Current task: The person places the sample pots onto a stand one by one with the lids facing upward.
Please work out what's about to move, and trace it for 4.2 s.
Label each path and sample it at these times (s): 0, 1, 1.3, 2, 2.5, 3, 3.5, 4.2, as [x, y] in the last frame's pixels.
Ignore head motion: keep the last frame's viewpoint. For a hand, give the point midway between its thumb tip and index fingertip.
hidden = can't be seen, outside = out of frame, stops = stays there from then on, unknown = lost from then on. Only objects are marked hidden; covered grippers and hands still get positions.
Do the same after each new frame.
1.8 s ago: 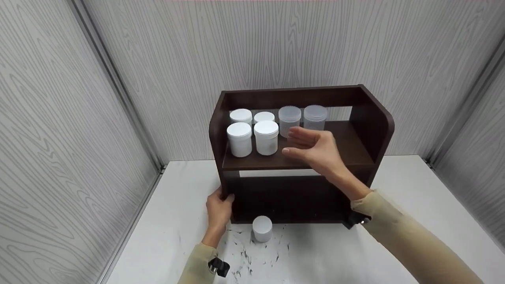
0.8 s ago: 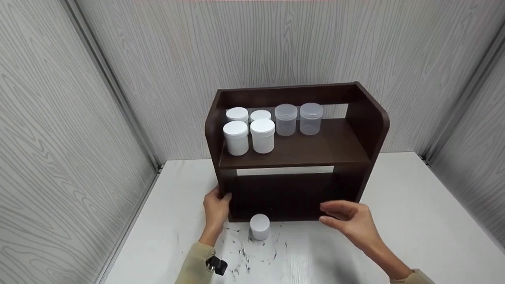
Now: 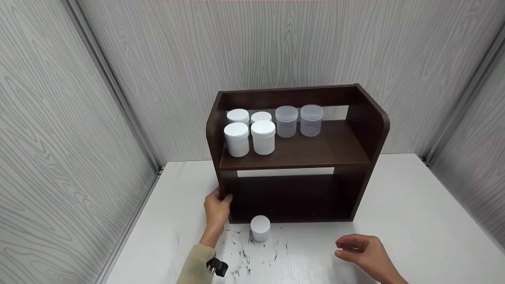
small white lidded sample pot: [260, 228] [260, 228] [260, 228] [260, 228] [260, 228] [260, 228] [264, 232] [270, 235]
right hand: [332, 242] [300, 241] [287, 234] [267, 222] [261, 218] [257, 219] [260, 223] [267, 226]

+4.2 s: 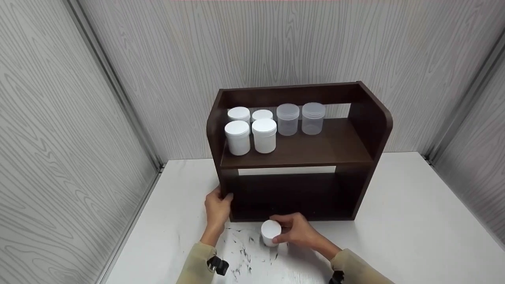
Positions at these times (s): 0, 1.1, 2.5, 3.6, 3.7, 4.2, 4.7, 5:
small white lidded sample pot: [271, 234] [272, 234] [282, 234] [294, 228] [295, 226] [298, 217] [304, 199] [304, 190]
right hand: [268, 225] [268, 226] [278, 225] [292, 220] [292, 219] [295, 208] [301, 190] [301, 181]

